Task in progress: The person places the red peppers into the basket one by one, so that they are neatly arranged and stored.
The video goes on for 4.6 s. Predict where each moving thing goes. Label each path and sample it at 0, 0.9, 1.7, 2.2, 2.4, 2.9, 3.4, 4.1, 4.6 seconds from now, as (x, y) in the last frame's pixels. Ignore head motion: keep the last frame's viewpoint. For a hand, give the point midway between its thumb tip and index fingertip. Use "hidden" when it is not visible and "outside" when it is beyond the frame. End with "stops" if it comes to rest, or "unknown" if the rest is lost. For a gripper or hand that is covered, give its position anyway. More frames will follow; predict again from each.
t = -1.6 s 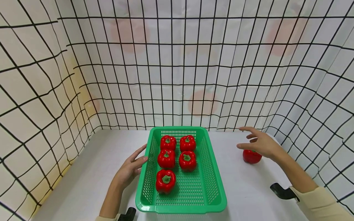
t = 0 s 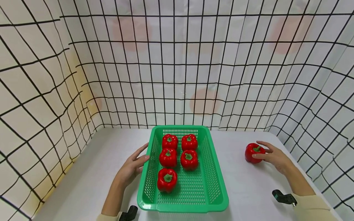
red bell pepper: (254, 153) (252, 151) (231, 139) (215, 144) (208, 149) (194, 168) (191, 175) (190, 177) (190, 179)
right hand: (258, 148) (255, 146) (233, 136) (217, 141) (209, 147) (194, 165) (190, 172) (189, 175) (189, 178)

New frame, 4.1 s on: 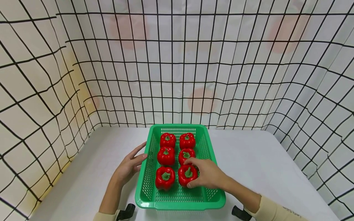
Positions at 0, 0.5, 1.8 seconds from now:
right hand: (187, 173) (187, 176) (216, 153)

